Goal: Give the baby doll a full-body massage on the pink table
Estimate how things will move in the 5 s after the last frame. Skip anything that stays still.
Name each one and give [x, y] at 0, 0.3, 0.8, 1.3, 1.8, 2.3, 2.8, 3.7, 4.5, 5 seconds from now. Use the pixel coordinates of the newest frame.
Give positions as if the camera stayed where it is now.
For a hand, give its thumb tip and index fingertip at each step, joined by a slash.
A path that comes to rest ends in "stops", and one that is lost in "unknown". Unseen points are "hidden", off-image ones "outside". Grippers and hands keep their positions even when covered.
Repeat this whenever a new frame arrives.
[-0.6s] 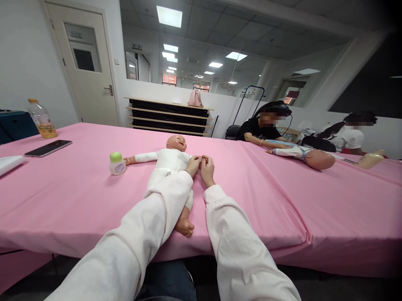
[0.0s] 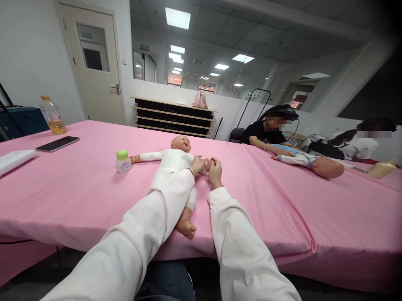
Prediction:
right hand: [213, 161]/[212, 159] [221, 168]/[221, 167] [204, 157]/[201, 153] [134, 152]/[131, 152] [136, 153]/[136, 151] [138, 151]/[136, 151] [136, 152]/[135, 152] [139, 151]/[140, 153] [160, 228]/[141, 210] [141, 178]/[138, 177]

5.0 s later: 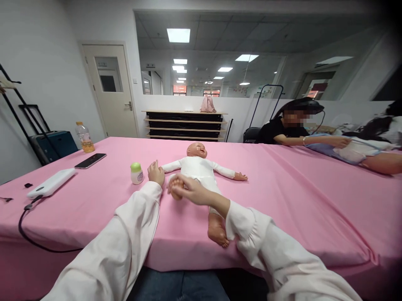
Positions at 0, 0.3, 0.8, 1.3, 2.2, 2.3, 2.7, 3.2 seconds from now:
left hand: [161, 167]/[159, 160] [167, 171]/[171, 159] [177, 185]/[181, 172] [184, 188]/[182, 170] [184, 182]/[187, 180] [198, 197]/[204, 199] [242, 226]/[247, 220] [234, 206]/[235, 198]
right hand: [171, 188]/[168, 187] [174, 173]/[171, 171] [175, 185]/[170, 178] [184, 175]/[172, 175] [207, 250]/[207, 223] [210, 247]/[209, 226] [241, 232]/[248, 218] [231, 210]/[236, 195]

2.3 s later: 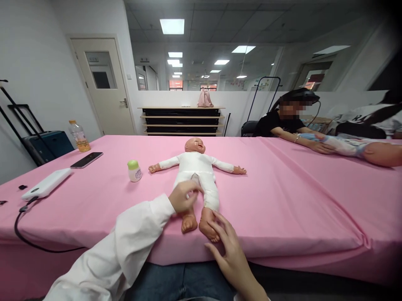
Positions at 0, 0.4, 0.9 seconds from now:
left hand: [197, 192]/[202, 194] [241, 219]/[246, 213] [232, 199]/[233, 191]
right hand: [209, 240]/[208, 220] [240, 224]/[247, 211] [230, 203]/[234, 188]

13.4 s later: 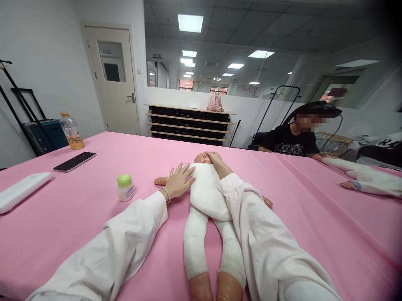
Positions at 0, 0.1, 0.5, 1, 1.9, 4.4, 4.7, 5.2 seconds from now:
left hand: [194, 178]/[194, 168] [192, 179]/[194, 170] [191, 181]/[194, 172] [195, 198]/[199, 186] [171, 188]/[178, 175] [216, 237]/[222, 206] [196, 202]/[198, 183] [210, 186]/[214, 179]

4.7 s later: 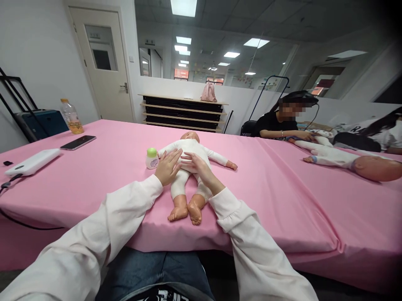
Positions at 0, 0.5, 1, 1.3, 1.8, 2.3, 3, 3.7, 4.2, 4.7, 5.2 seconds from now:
left hand: [181, 163]/[184, 151] [195, 156]/[199, 152] [190, 158]/[191, 159] [192, 159]/[194, 155] [190, 160]/[193, 158] [192, 161]/[194, 160] [192, 157]/[194, 153] [190, 158]/[192, 156] [191, 158]/[191, 159] [194, 141]/[196, 140] [193, 146]/[194, 143]
right hand: [192, 152]/[183, 153] [193, 159]/[189, 154] [196, 159]/[192, 156] [196, 159]/[192, 154] [197, 160]/[193, 157] [199, 158]/[196, 155] [197, 159]/[191, 155] [198, 159]/[194, 155] [197, 159]/[193, 156] [197, 147]/[195, 145] [197, 148]/[194, 144]

